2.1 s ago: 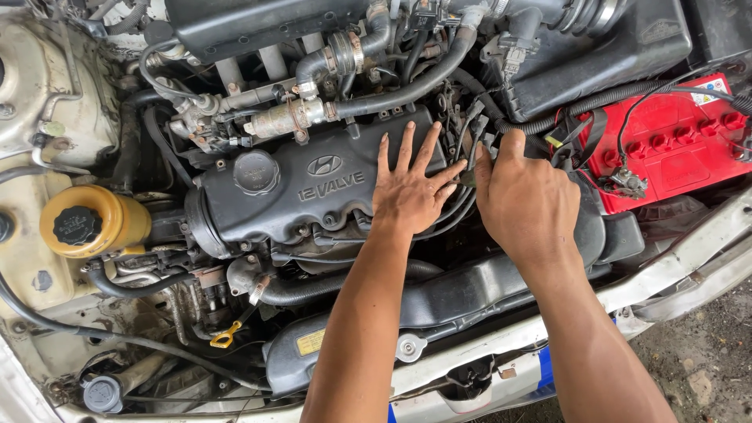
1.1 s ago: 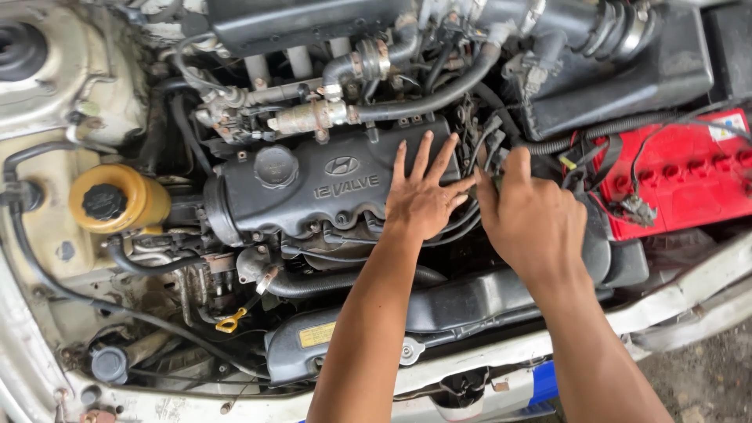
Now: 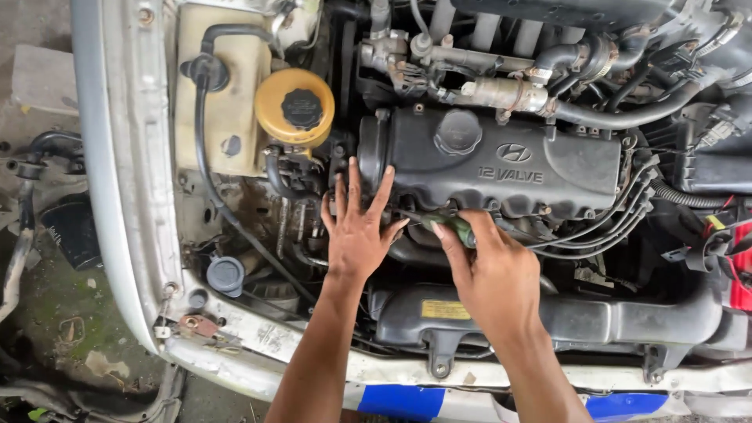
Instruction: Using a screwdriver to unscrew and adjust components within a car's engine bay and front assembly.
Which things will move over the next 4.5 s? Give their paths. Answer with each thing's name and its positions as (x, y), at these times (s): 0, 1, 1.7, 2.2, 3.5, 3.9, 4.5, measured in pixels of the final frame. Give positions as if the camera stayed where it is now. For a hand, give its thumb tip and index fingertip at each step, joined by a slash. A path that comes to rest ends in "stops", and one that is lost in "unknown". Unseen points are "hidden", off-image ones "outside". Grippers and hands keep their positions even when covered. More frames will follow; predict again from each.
green-handled screwdriver: (452, 226) (375, 218) (395, 220) (410, 222) hidden hidden hidden
left hand: (406, 223)/(392, 170) (385, 206)/(360, 170) (397, 209)/(370, 171) (395, 217)/(371, 176) (394, 212)/(382, 176) stops
right hand: (437, 233)/(457, 220) (373, 228)/(406, 221) (386, 209)/(420, 190) (417, 202)/(450, 202) (383, 206)/(435, 208) (396, 204)/(437, 201) (391, 232)/(424, 208)

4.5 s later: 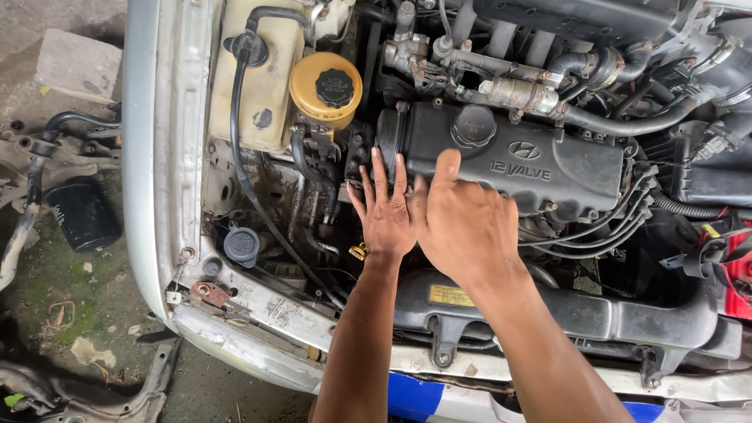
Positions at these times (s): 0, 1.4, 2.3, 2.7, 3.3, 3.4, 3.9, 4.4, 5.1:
green-handled screwdriver: hidden hidden hidden hidden hidden (421, 190) (461, 199) (441, 193) (415, 177)
right hand: (417, 190)/(447, 173) (415, 180)/(456, 153) (427, 178)/(455, 167) (426, 170)/(458, 163) (413, 181)/(443, 168) (396, 200)/(427, 186) (486, 188)/(499, 198) (455, 182)/(479, 191) (426, 147)/(449, 146)

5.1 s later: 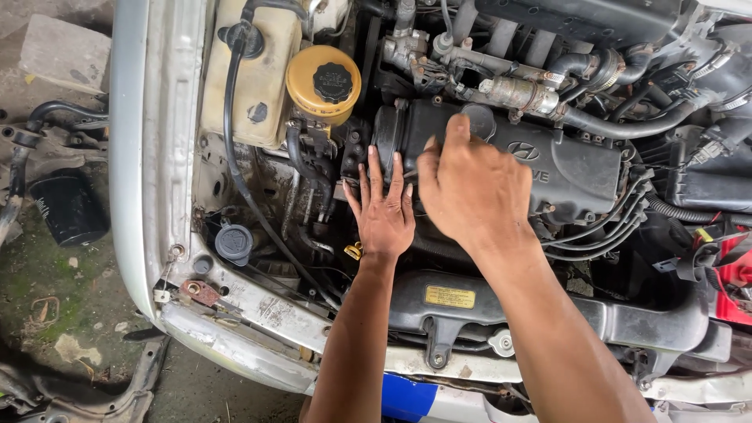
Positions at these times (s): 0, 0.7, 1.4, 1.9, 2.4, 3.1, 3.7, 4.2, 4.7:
green-handled screwdriver: (414, 175) (418, 174) (412, 172) (416, 173) (425, 169) (434, 171) (384, 125) (381, 112) (358, 94)
right hand: (426, 145)/(449, 145) (419, 141)/(450, 142) (417, 142)/(450, 143) (425, 147)/(455, 147) (439, 143)/(463, 146) (435, 160)/(457, 154) (392, 118)/(411, 111) (392, 110)/(404, 102) (352, 77)/(384, 77)

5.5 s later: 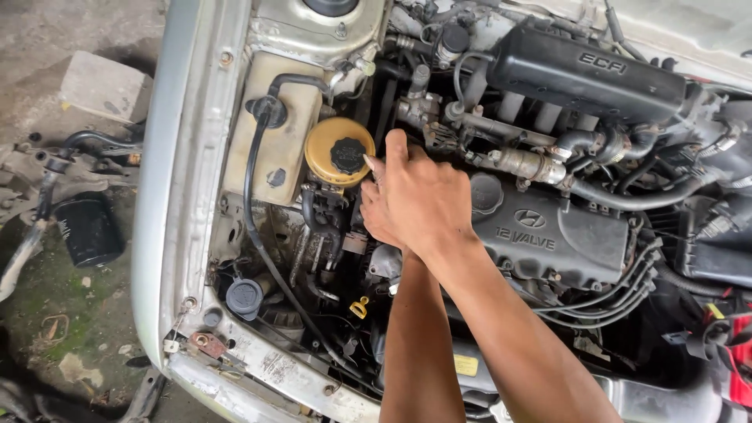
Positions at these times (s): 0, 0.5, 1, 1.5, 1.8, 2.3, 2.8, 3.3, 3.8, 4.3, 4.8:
green-handled screwdriver: hidden hidden hidden (381, 170) (378, 173) (376, 172) (385, 175) (388, 175) (457, 159) (540, 140) (510, 116)
left hand: (387, 164)/(388, 175) (388, 152)/(382, 159) (414, 158)/(399, 164) (400, 177)/(379, 182) (393, 177)/(371, 184) (391, 171)/(369, 183) (392, 165)/(380, 189) (395, 175)/(370, 187) (394, 183)/(375, 195) (460, 143)/(423, 123) (454, 127)/(433, 114)
right hand: (367, 169)/(397, 165) (366, 145)/(402, 147) (387, 154)/(409, 146) (383, 149)/(402, 155) (378, 165)/(403, 152) (378, 157)/(409, 157) (389, 166)/(409, 166) (402, 151)/(417, 170) (376, 166)/(403, 176) (521, 139)/(544, 133) (501, 121)/(522, 112)

